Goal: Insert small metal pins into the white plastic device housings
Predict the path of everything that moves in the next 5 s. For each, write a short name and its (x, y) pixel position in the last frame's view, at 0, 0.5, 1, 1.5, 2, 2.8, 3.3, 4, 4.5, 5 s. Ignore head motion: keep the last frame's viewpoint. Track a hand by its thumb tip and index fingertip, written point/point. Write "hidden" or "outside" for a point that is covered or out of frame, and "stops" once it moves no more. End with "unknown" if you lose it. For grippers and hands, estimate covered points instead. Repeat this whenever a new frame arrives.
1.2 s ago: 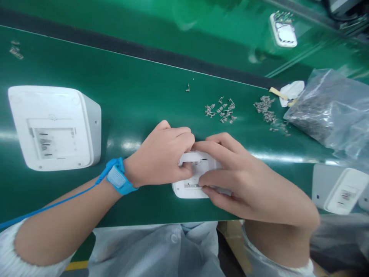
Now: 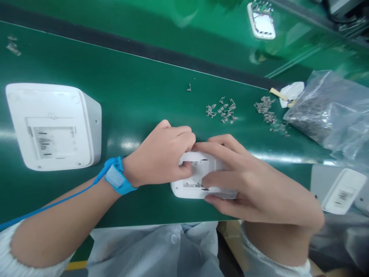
white plastic housing: (202, 175) (206, 169) (141, 159) (67, 148) outside stops
white plastic housing: (54, 127) (54, 127) (42, 135) outside hidden hidden hidden hidden hidden hidden
white plastic housing: (339, 190) (339, 190) (339, 190) (339, 190) (339, 190) (339, 190) (339, 190) (355, 185) (247, 178) (221, 176)
left hand: (186, 158)/(181, 157) (184, 159)/(178, 154) (114, 174)/(83, 158) (24, 163)/outside (62, 157)/(35, 141) (211, 115)/(208, 115) unknown
right hand: (209, 191)/(206, 191) (229, 145)/(227, 149) (252, 114)/(251, 113) (216, 115)/(210, 111) (212, 112)/(199, 113) (225, 101)/(221, 99) unknown

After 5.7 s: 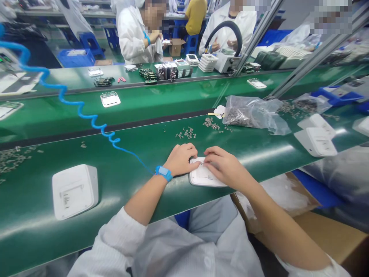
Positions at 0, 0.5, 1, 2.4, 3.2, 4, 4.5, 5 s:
white plastic housing: (208, 172) (206, 172) (206, 172) (208, 174) (208, 173) (211, 174) (148, 194) (126, 191)
left hand: (199, 162)/(194, 160) (199, 164)/(195, 161) (198, 163)/(194, 161) (197, 164)/(194, 161) (199, 165)/(194, 161) (198, 166)/(194, 161) (129, 204)/(126, 209) (158, 142)/(153, 138)
right hand: (207, 162)/(204, 164) (208, 166)/(204, 166) (209, 166)/(204, 167) (207, 174)/(206, 177) (205, 174)/(202, 176) (221, 128)/(224, 129) (214, 132)/(215, 134) (216, 134)/(213, 133)

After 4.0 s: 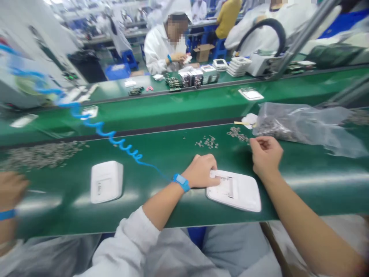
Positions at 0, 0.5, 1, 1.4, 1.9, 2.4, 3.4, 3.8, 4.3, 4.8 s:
white plastic housing: (234, 190) (164, 197) (145, 190) (130, 184) (111, 177) stops
white plastic housing: outside outside outside outside (287, 170) (192, 187) (218, 178) stops
left hand: (219, 178)/(215, 172) (146, 203)/(144, 206) (178, 148)/(174, 144) (189, 142)/(182, 132) (190, 144)/(185, 135) (200, 171)/(191, 161) (205, 172)/(196, 168) stops
right hand: (251, 138)/(255, 141) (241, 142)/(242, 145) (244, 145)/(240, 144) outside (254, 164)/(268, 158) (259, 137)/(255, 135) (215, 171)/(210, 174) (210, 169)/(211, 169) (213, 170)/(214, 173) (212, 169)/(212, 173)

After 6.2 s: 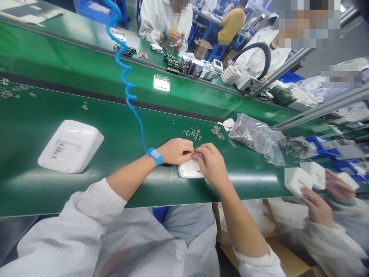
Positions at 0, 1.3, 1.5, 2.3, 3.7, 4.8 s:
white plastic housing: (194, 165) (194, 166) (194, 166) (194, 165) (195, 167) (203, 170)
left hand: (190, 154)/(188, 159) (185, 156)/(180, 155) (187, 156)/(181, 155) (188, 158)/(181, 154) (186, 159)/(180, 155) (188, 164)/(178, 160)
right hand: (197, 154)/(194, 154) (192, 157)/(193, 159) (193, 156)/(194, 158) (198, 160)/(195, 164) (203, 139)/(203, 141) (191, 127)/(190, 126)

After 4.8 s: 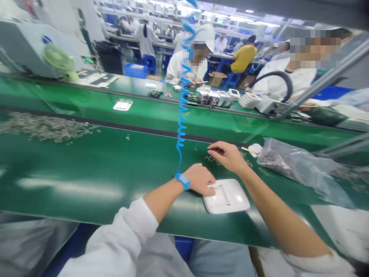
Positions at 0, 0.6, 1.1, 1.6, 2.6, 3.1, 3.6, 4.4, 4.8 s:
white plastic housing: (226, 196) (223, 196) (220, 197) (218, 191) (215, 194) stops
right hand: (209, 150)/(208, 149) (123, 135)/(121, 137) (159, 136)/(156, 138) (236, 190)/(231, 186) (217, 198)/(213, 199) (219, 199)/(218, 203) (221, 198)/(221, 201) (228, 196)/(219, 203) (224, 194)/(219, 203)

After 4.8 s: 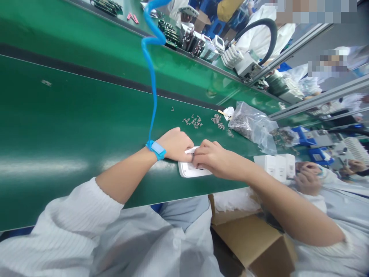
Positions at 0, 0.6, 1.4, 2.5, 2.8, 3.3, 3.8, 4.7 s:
white plastic housing: (196, 162) (197, 161) (156, 158) outside outside hidden hidden hidden
white plastic housing: (265, 168) (265, 168) (279, 171) (195, 161) (193, 161) (191, 160) (187, 158) (187, 159)
left hand: (192, 156)/(181, 154) (190, 156)/(181, 153) (138, 155)/(129, 159) (183, 154)/(171, 152) (179, 154)/(170, 152) (174, 152)/(169, 150) (173, 149)/(163, 148) (175, 149)/(165, 149)
right hand: (204, 161)/(198, 169) (198, 178)/(197, 171) (248, 161)/(259, 156) (171, 104)/(175, 103) (171, 105)/(168, 103) (176, 125)/(172, 131) (182, 146)/(180, 148) (182, 147)/(184, 151)

